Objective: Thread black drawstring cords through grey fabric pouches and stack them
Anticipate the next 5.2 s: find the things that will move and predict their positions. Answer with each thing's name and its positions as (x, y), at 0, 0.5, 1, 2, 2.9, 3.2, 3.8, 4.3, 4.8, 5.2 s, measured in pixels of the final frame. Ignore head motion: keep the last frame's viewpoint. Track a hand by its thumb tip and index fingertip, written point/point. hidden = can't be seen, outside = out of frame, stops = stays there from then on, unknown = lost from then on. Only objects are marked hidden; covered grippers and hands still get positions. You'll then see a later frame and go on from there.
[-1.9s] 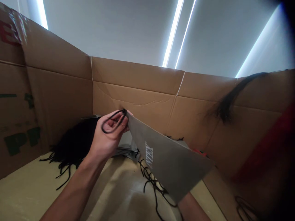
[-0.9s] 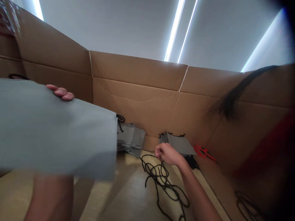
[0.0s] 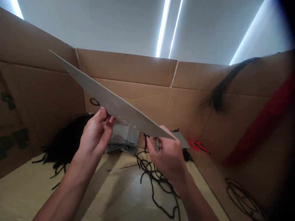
grey fabric pouch: (115, 106) (108, 97) (112, 96) (147, 113) (144, 135) (148, 138) (149, 137) (147, 136) (149, 133) (145, 131)
black drawstring cord: (95, 103) (145, 133) (146, 130) (169, 135) (176, 127) (179, 125) (179, 125) (178, 125) (184, 122) (182, 121)
left hand: (106, 110)/(106, 107) (101, 108)/(101, 105) (101, 107)/(102, 105) (125, 123)/(119, 131) (121, 122)/(119, 118) (120, 124)/(119, 120) (119, 121)/(117, 119) (117, 117)/(113, 117) (111, 113)/(106, 112) (104, 110)/(100, 109)
right hand: (149, 135)/(145, 133) (152, 134)/(147, 135) (141, 135)/(149, 130) (174, 131)/(173, 133) (178, 123)/(183, 125) (181, 122)/(186, 125) (182, 122)/(186, 123) (182, 122)/(185, 124) (192, 120)/(191, 122) (194, 120)/(192, 121)

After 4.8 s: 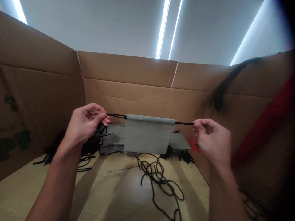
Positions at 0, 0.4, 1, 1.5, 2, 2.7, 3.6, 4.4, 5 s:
grey fabric pouch: (148, 134) (144, 132) (144, 138) (170, 177) (168, 178) (160, 169) (146, 156) (148, 169) (148, 171)
black drawstring cord: (183, 123) (182, 122) (178, 125) (162, 135) (165, 137) (160, 139) (151, 137) (152, 139) (149, 136)
left hand: (110, 114)/(106, 114) (104, 111)/(100, 110) (109, 119)/(105, 118) (174, 161)/(165, 154) (164, 147)/(162, 155) (153, 144)/(153, 146) (155, 141)/(149, 136) (158, 145)/(152, 140) (154, 141)/(147, 137)
right hand: (192, 122)/(191, 123) (194, 121)/(192, 122) (188, 120)/(190, 125) (165, 125)/(165, 127) (153, 143)/(154, 142) (171, 130)/(171, 135) (156, 137)/(154, 145) (155, 135)/(156, 136) (154, 136)/(149, 137)

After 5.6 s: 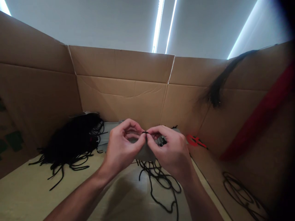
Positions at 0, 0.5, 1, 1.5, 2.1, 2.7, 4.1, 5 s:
grey fabric pouch: (146, 152) (149, 157) (142, 159) (147, 158) (142, 158) (141, 161) (148, 161) (160, 171)
left hand: (148, 135)/(142, 132) (148, 134)/(144, 130) (149, 133)/(144, 131) (150, 132)/(144, 127) (149, 133)/(144, 129) (150, 134)/(143, 130) (151, 134)/(150, 132) (152, 135)/(147, 132)
right hand: (149, 134)/(146, 135) (148, 136)/(150, 133) (149, 134)/(154, 131) (150, 135)/(152, 133) (151, 134)/(150, 135) (148, 133)/(152, 131) (151, 131)/(157, 128) (151, 132)/(150, 131)

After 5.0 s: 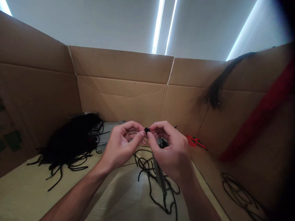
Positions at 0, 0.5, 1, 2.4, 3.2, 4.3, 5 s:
grey fabric pouch: (159, 172) (157, 168) (140, 153) (150, 152) (152, 157) (162, 179) (149, 172)
black drawstring cord: (147, 130) (147, 130) (142, 131) (149, 134) (151, 132) (153, 132) (154, 144)
left hand: (151, 136)/(146, 132) (153, 132)/(147, 131) (147, 125)/(140, 128) (144, 136)/(149, 137) (147, 137)/(151, 137) (153, 138)/(152, 136) (150, 141)/(150, 147)
right hand: (150, 132)/(149, 131) (149, 133)/(148, 133) (147, 136)/(146, 141) (154, 131)/(152, 134) (157, 137)/(154, 135) (155, 136)/(156, 134) (153, 148)/(156, 146)

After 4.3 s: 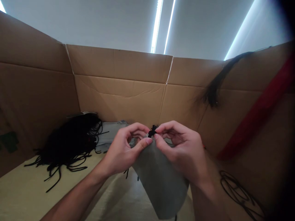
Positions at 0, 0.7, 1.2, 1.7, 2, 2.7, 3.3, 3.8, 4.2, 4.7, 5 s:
grey fabric pouch: (161, 178) (149, 171) (143, 180) (140, 171) (141, 173) (145, 174) (142, 178) (158, 194) (148, 196) (148, 193) (144, 180)
black drawstring cord: (152, 132) (153, 143) (152, 137) (152, 138) (152, 141) (154, 136) (154, 137) (150, 141) (147, 143) (155, 138) (154, 140)
left hand: (153, 137)/(152, 135) (150, 141)/(149, 146) (147, 137)/(149, 139) (144, 137)/(145, 141) (146, 139)/(148, 144) (144, 134)/(145, 140) (144, 137)/(142, 143) (154, 145)/(151, 141) (150, 148)/(150, 144) (151, 141)/(150, 143) (147, 140)/(148, 143)
right hand: (154, 136)/(155, 134) (153, 147)/(156, 146) (157, 136)/(155, 135) (159, 134)/(159, 138) (148, 144)/(151, 142) (154, 138)/(153, 135) (165, 131)/(161, 137) (159, 134)/(155, 140) (156, 136)/(153, 144) (165, 132)/(161, 136) (148, 145)/(150, 138)

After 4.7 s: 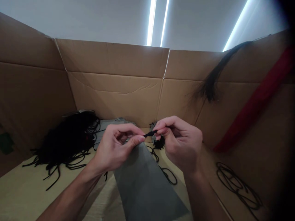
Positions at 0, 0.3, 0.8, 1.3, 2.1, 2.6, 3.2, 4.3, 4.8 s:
grey fabric pouch: (143, 187) (139, 175) (138, 177) (146, 173) (148, 179) (144, 182) (150, 182) (149, 182) (151, 190)
black drawstring cord: (150, 134) (149, 135) (145, 139) (149, 131) (148, 140) (149, 132) (146, 133) (149, 135) (148, 144)
left hand: (147, 136)/(145, 139) (142, 136)/(144, 139) (142, 136)/(142, 142) (143, 137)/(145, 138) (146, 142)/(145, 150) (146, 137)/(146, 140) (144, 137)/(149, 136) (148, 136)/(150, 143) (148, 142)/(146, 153)
right hand: (161, 127)/(156, 131) (143, 141)/(145, 134) (143, 138)/(148, 140) (143, 137)/(146, 125) (148, 132)/(146, 138) (153, 126)/(151, 128) (148, 130)/(149, 132) (145, 137)/(145, 136) (150, 140)/(150, 138)

